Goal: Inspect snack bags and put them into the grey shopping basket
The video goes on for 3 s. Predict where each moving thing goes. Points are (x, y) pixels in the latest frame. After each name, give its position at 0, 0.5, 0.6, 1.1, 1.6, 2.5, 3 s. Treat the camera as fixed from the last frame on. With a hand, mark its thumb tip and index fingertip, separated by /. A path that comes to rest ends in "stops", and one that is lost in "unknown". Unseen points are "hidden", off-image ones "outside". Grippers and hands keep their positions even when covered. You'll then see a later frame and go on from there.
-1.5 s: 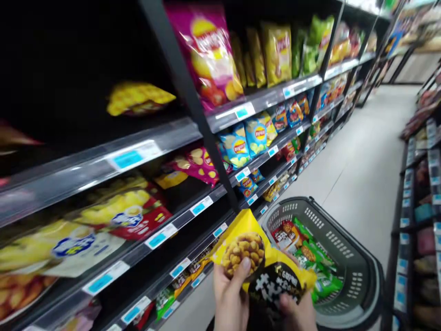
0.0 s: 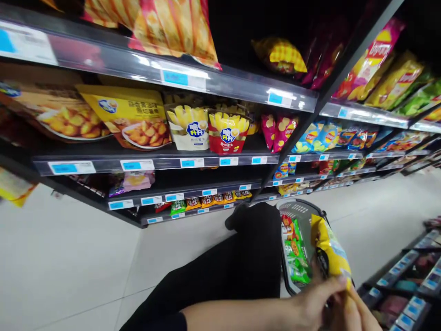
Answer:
yellow peanut snack bag: (331, 253) (333, 295) (336, 286) (340, 299) (344, 305) (370, 328) (353, 329)
left hand: (339, 277)/(339, 267) (316, 254)/(335, 290) (313, 243)/(333, 276) (315, 245)/(320, 255) unknown
right hand: (341, 298)/(340, 292) (384, 303)/(369, 286) (383, 301)/(375, 296) outside outside outside outside

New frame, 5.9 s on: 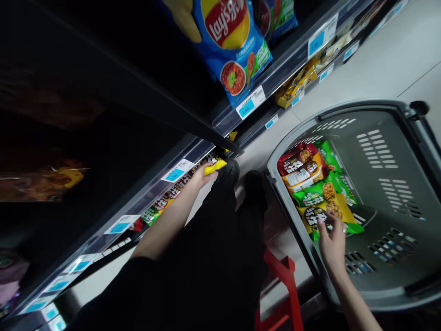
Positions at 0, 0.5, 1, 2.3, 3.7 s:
right hand: (322, 220)/(324, 213) outside unknown

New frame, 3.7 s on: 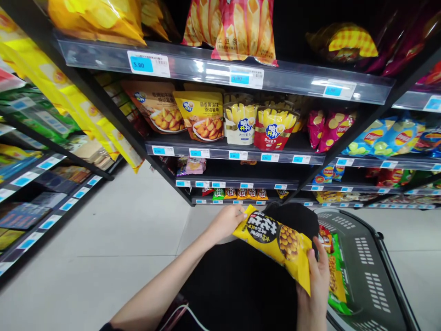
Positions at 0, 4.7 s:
yellow peanut snack bag: (276, 241) (323, 233)
left hand: (245, 215)/(244, 218) (256, 218)/(252, 192)
right hand: (310, 247)/(314, 238) (347, 224)/(336, 208)

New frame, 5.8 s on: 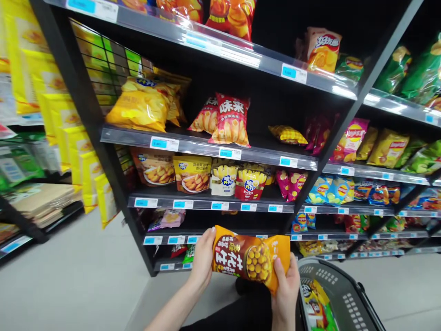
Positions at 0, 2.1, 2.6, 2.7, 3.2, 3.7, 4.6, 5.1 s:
orange and brown peanut snack bag: (249, 257) (356, 273) (374, 290) (374, 291) (375, 294) (379, 296) (357, 289) (343, 309)
left hand: (217, 228)/(219, 235) outside outside/(355, 292) outside/(355, 296) outside/(342, 271) outside (358, 314)/outside (345, 290)/(345, 306)
right hand: (276, 258)/(277, 255) (374, 295)/(372, 262) (379, 308)/(388, 284) (376, 317)/(385, 287) (391, 309)/(395, 297) (393, 314)/(382, 302) (350, 327)/outside outside

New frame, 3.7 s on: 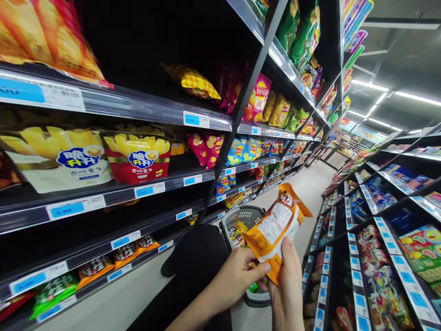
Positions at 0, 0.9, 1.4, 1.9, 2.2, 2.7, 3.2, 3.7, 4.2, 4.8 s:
orange and brown peanut snack bag: (276, 230) (264, 233) (255, 258) (264, 301) (255, 305) (247, 304) (255, 314) (245, 291) (249, 291) (297, 268)
left hand: (277, 267)/(276, 273) (264, 255)/(266, 265) (256, 241)/(256, 253) (265, 264)/(271, 262) (261, 252)/(253, 273) (265, 253)/(255, 267) (263, 256)/(245, 276) (262, 248)/(263, 263) (265, 252)/(268, 263) (270, 260)/(271, 241)
right hand: (283, 238)/(276, 231) (259, 268)/(256, 280) (254, 286)/(251, 305) (283, 257)/(279, 260) (284, 262)/(280, 262) (271, 267)/(268, 270) (280, 275)/(276, 279) (279, 281)/(275, 285) (277, 272)/(273, 285) (332, 277)/(325, 273)

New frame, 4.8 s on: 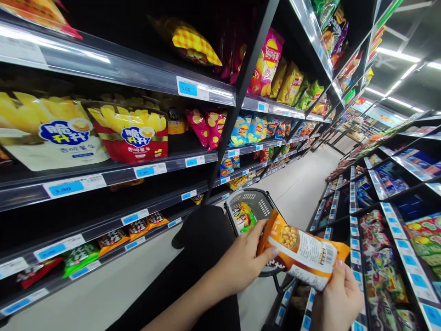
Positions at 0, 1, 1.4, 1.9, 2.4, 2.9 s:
orange and brown peanut snack bag: (302, 252) (274, 243) (281, 245) (280, 245) (277, 238) (279, 237)
left hand: (275, 245)/(276, 226) (250, 212)/(255, 212) (256, 221)/(259, 217) (249, 219)/(242, 225) (231, 211)/(253, 200) (249, 214)/(249, 209)
right hand: (338, 261)/(329, 256) (312, 257)/(301, 248) (321, 268)/(313, 265) (338, 300)/(321, 281) (306, 276)/(322, 265) (308, 269)/(306, 264)

